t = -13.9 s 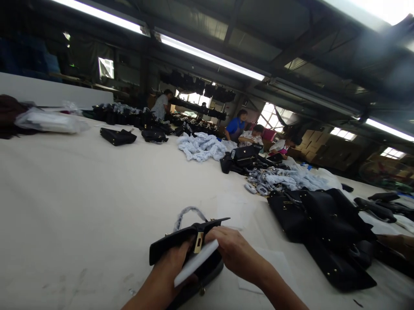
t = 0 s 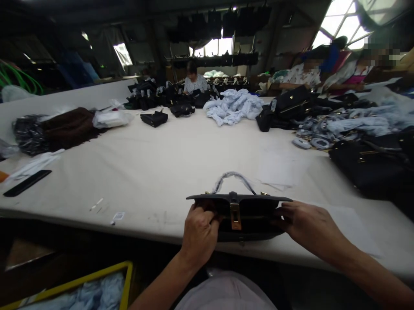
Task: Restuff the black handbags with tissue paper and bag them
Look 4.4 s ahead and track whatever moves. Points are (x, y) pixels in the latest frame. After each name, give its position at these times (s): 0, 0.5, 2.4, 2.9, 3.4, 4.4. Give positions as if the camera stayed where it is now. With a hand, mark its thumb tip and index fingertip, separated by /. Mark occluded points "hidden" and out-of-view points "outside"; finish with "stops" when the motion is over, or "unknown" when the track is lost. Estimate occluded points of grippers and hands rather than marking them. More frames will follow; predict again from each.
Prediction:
black handbag with gold clasp: (239, 216) (241, 220) outside hidden hidden hidden
left hand: (213, 216)/(217, 225) (213, 208)/(215, 211) unknown
right hand: (278, 216)/(273, 215) (273, 221)/(272, 223) outside unknown

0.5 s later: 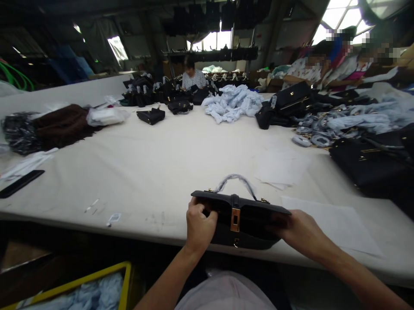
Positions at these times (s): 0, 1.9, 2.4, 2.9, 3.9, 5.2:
black handbag with gold clasp: (241, 221) outside hidden hidden hidden hidden
black handbag with gold clasp: (180, 106) (180, 106) (180, 106) (180, 106) (180, 106) (183, 121)
right hand: (274, 222)/(272, 224) outside unknown

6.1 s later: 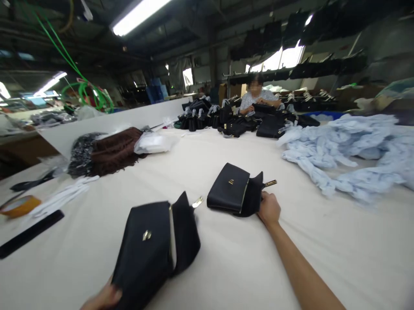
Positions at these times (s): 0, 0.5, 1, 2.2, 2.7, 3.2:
black handbag with gold clasp: (154, 248) outside hidden hidden hidden hidden
black handbag with gold clasp: (234, 191) (271, 273) hidden hidden hidden hidden
right hand: (257, 197)/(256, 201) outside unknown

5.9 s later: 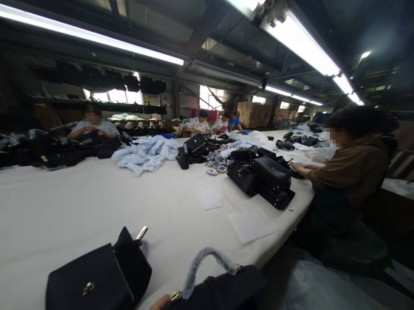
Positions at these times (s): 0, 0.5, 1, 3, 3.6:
black handbag with gold clasp: hidden (206, 287) (182, 269) hidden hidden

